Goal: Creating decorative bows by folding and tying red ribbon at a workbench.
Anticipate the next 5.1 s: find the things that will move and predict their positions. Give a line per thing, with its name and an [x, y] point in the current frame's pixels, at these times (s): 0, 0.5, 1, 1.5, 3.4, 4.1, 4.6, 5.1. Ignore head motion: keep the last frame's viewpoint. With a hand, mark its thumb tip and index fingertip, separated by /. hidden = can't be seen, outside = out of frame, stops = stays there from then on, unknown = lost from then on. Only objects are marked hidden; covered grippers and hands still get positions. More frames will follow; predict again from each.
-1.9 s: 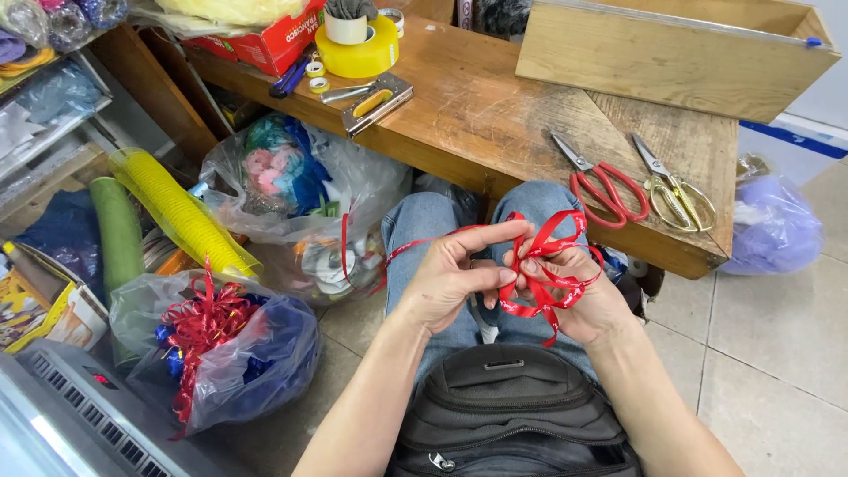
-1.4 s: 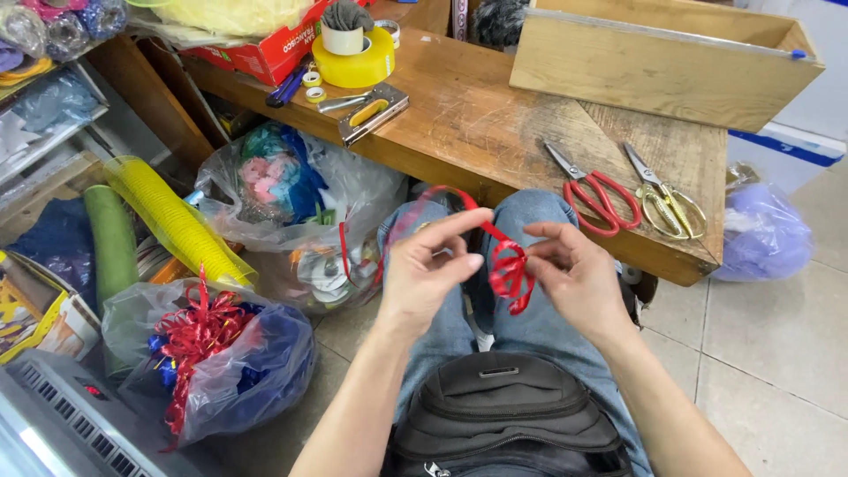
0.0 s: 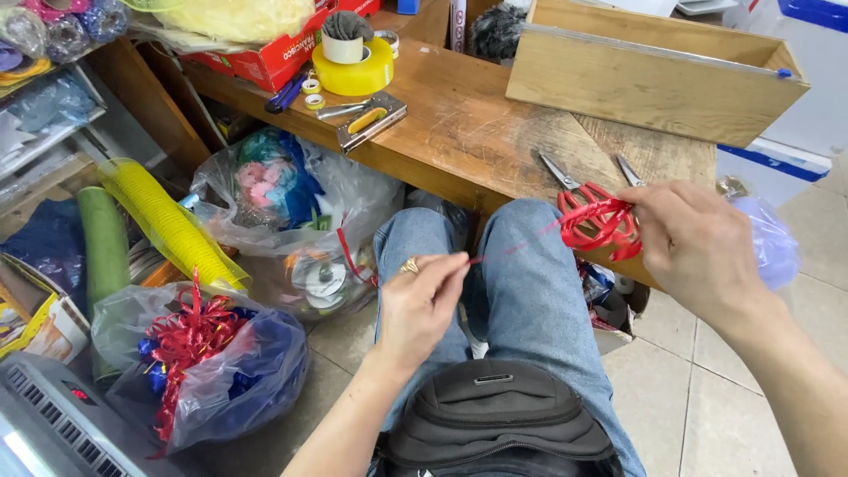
red printed ribbon bow: [599, 223] [530, 272] [519, 273] [518, 279] [813, 226] [765, 212] [513, 294] [465, 325]
left hand: [462, 267]/[466, 254] [459, 258]/[465, 253] [480, 285]/[485, 261] [495, 297]/[493, 258] [547, 325]/[579, 308] [488, 275]/[498, 255] [429, 115]/[416, 117] [492, 252]/[498, 285]
right hand: [646, 208]/[621, 195] [510, 276]/[508, 263] [501, 281]/[495, 268] [494, 284]/[486, 266] [827, 176]/[811, 167] [752, 202]/[789, 175] [561, 308]/[516, 297] [470, 350]/[470, 342]

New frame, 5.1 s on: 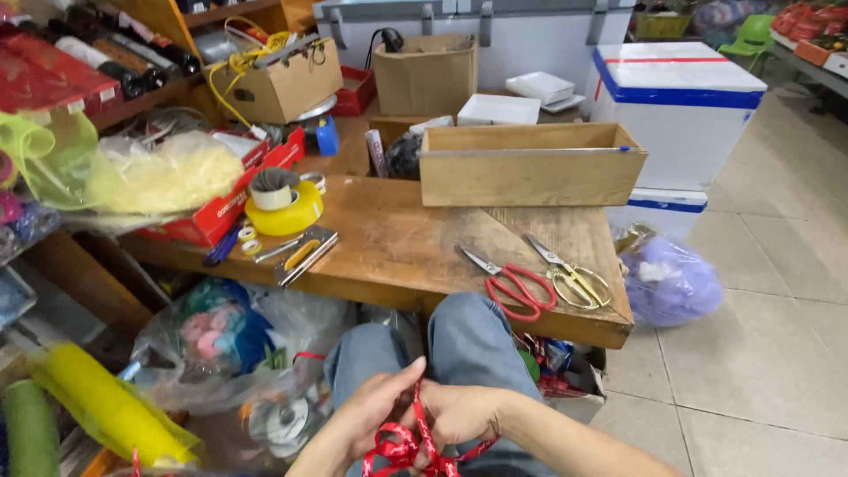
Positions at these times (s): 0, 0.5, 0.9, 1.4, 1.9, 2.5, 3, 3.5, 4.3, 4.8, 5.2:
red printed ribbon bow: [408, 444] [464, 356] [477, 365] [473, 382] [471, 389] [447, 324] [411, 396] [464, 375] [467, 377] [435, 385] [432, 385]
left hand: [420, 360]/[435, 390] [394, 346]/[390, 331] [396, 378]/[393, 383] [391, 409]/[395, 402] [419, 402]/[415, 412] [384, 315]/[394, 314] [345, 425]/[339, 416] [349, 382]/[355, 368] [380, 383]/[374, 352] [410, 402]/[398, 363] [409, 402]/[395, 362]
right hand: [417, 471]/[416, 462] [458, 364]/[457, 352] [455, 369]/[454, 347] [437, 393]/[435, 370] [443, 397]/[439, 374] [416, 338]/[420, 313] [384, 395]/[380, 382] [447, 380]/[446, 359] [438, 373]/[437, 362] [408, 387]/[407, 374] [403, 394]/[400, 377]

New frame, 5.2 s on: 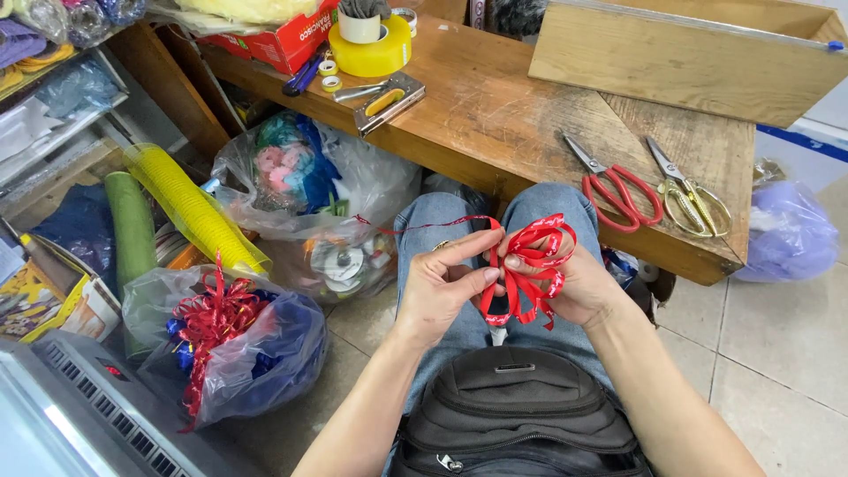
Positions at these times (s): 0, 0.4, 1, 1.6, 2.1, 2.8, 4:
red printed ribbon bow: [530, 265] [528, 269] [538, 275] [624, 287] [713, 216] [539, 256] [532, 258]
left hand: [502, 275]/[495, 231] [503, 278]/[499, 234] [489, 263]/[489, 229] [515, 258]/[522, 255] [477, 179]/[495, 179] [495, 275]/[498, 237] [498, 282]/[499, 239]
right hand: [494, 265]/[494, 249] [496, 267]/[496, 248] [595, 257]/[548, 236] [694, 249]/[641, 241] [731, 189]/[717, 176] [514, 262]/[511, 249] [513, 262]/[508, 240]

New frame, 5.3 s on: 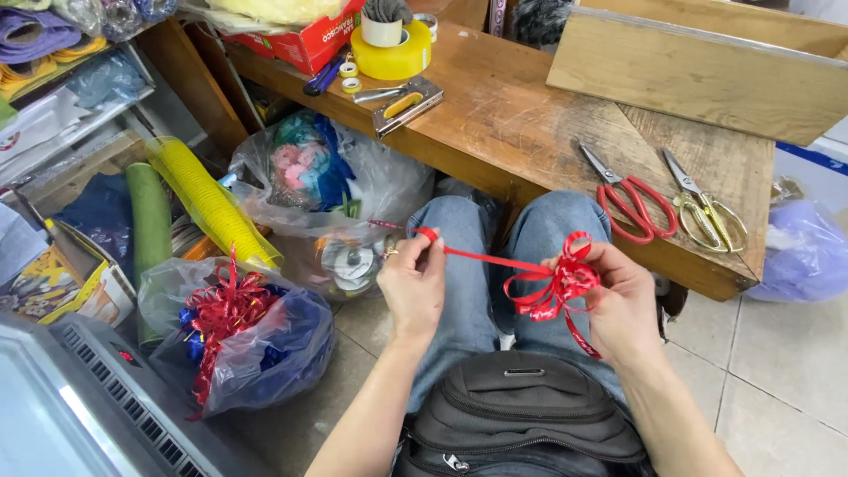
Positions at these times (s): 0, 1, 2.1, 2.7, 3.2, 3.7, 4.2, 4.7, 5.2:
red printed ribbon bow: [562, 281] [539, 291] [526, 292] [641, 206] [715, 221] [797, 201] [580, 265] [548, 269] [541, 271]
left hand: [443, 240]/[442, 235] [484, 298]/[484, 261] [498, 303]/[493, 261] [438, 252]/[440, 224] [533, 218]/[537, 193] [603, 188]/[598, 161] [499, 244]/[513, 235] [509, 289]/[512, 244] [512, 291]/[511, 245]
right hand: [560, 274]/[569, 258] [511, 293]/[506, 281] [493, 291]/[496, 277] [681, 179]/[671, 162] [781, 183]/[747, 174] [748, 202]/[752, 175] [556, 264]/[553, 247] [521, 269]/[514, 254] [505, 277]/[499, 263]

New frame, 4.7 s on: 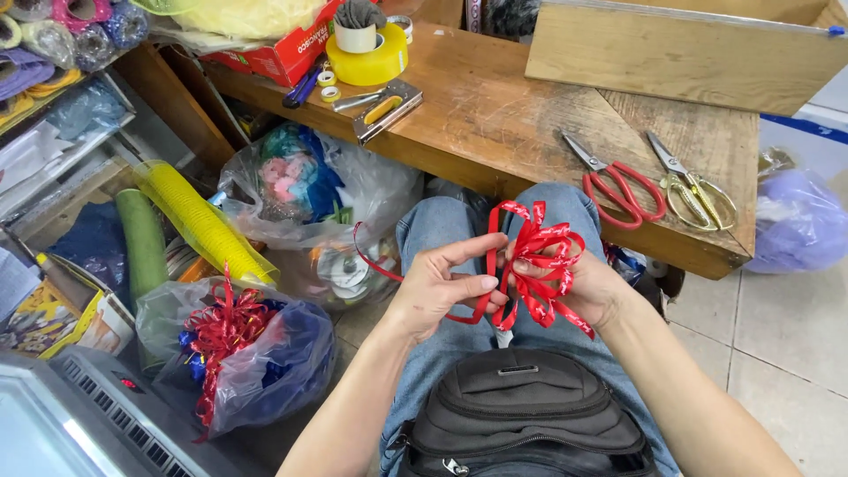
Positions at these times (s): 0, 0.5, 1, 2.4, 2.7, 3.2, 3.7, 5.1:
red printed ribbon bow: [537, 262] [530, 265] [529, 266] [530, 270] [530, 271] [526, 278] [616, 265] [565, 285]
left hand: [499, 286]/[499, 240] [503, 287]/[499, 241] [504, 287]/[501, 236] [504, 283]/[497, 245] [499, 285]/[496, 250] [502, 287]/[515, 253] [459, 292]/[480, 300] [492, 270]/[496, 228]
right hand: [510, 264]/[502, 249] [495, 274]/[489, 259] [493, 283]/[488, 269] [494, 297]/[492, 284] [491, 301]/[491, 289] [510, 286]/[505, 260] [569, 283]/[571, 261] [534, 276]/[534, 262]

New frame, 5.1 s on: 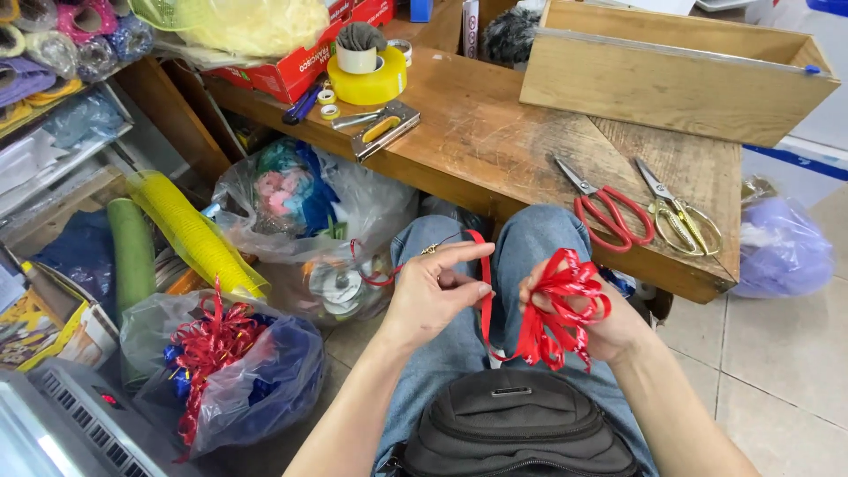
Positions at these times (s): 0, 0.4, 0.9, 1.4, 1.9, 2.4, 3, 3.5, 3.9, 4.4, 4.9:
red printed ribbon bow: [556, 305] [532, 298] [526, 297] [524, 295] [525, 297] [527, 297] [529, 299] [525, 298] [532, 298] [531, 300] [522, 297]
left hand: [486, 289]/[490, 248] [490, 300]/[492, 247] [496, 303]/[495, 249] [494, 301]/[493, 249] [497, 305]/[497, 251] [496, 304]/[491, 252] [495, 307]/[491, 251] [487, 296]/[481, 260] [479, 285]/[476, 253] [480, 297]/[473, 259] [494, 306]/[488, 261]
right hand: [527, 295]/[526, 281] [498, 293]/[498, 281] [492, 293]/[489, 280] [490, 294]/[484, 281] [498, 291]/[492, 279] [498, 290]/[494, 277] [496, 289]/[492, 274] [501, 290]/[499, 275] [506, 293]/[501, 279] [507, 293]/[502, 280] [499, 293]/[490, 277]

